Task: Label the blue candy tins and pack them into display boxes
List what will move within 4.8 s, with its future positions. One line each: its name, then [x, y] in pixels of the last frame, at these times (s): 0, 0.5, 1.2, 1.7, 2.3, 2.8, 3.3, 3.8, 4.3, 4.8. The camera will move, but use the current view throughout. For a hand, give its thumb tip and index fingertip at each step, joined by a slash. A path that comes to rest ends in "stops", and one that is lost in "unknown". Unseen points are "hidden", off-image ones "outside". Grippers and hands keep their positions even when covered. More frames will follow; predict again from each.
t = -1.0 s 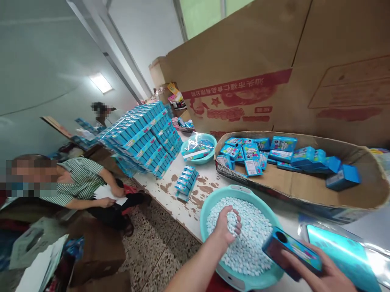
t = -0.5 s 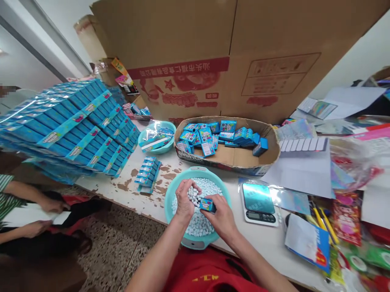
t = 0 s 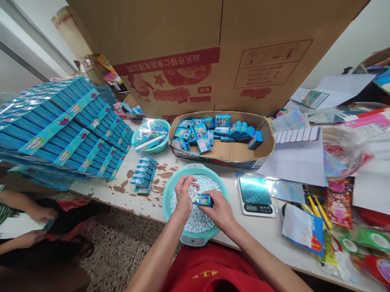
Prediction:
blue candy tin: [204, 200] [205, 200] [205, 199] [216, 202] [207, 200] [205, 202] [205, 200] [200, 200] [217, 205] [296, 239]
left hand: [192, 176]/[192, 180] [192, 174]/[193, 178] [195, 176]/[197, 179] [207, 190]/[206, 184] [192, 180]/[191, 185] [190, 175]/[190, 181] [195, 174]/[195, 183] [188, 175]/[188, 184] [191, 181]/[190, 185] [257, 217]/[261, 214]
right hand: [202, 205]/[201, 195] [201, 202]/[201, 194] [200, 203]/[200, 193] [211, 208]/[215, 197] [207, 204]/[208, 196] [202, 205]/[202, 196] [204, 203]/[203, 195] [199, 204]/[198, 195] [214, 212]/[216, 200] [297, 245]/[299, 237]

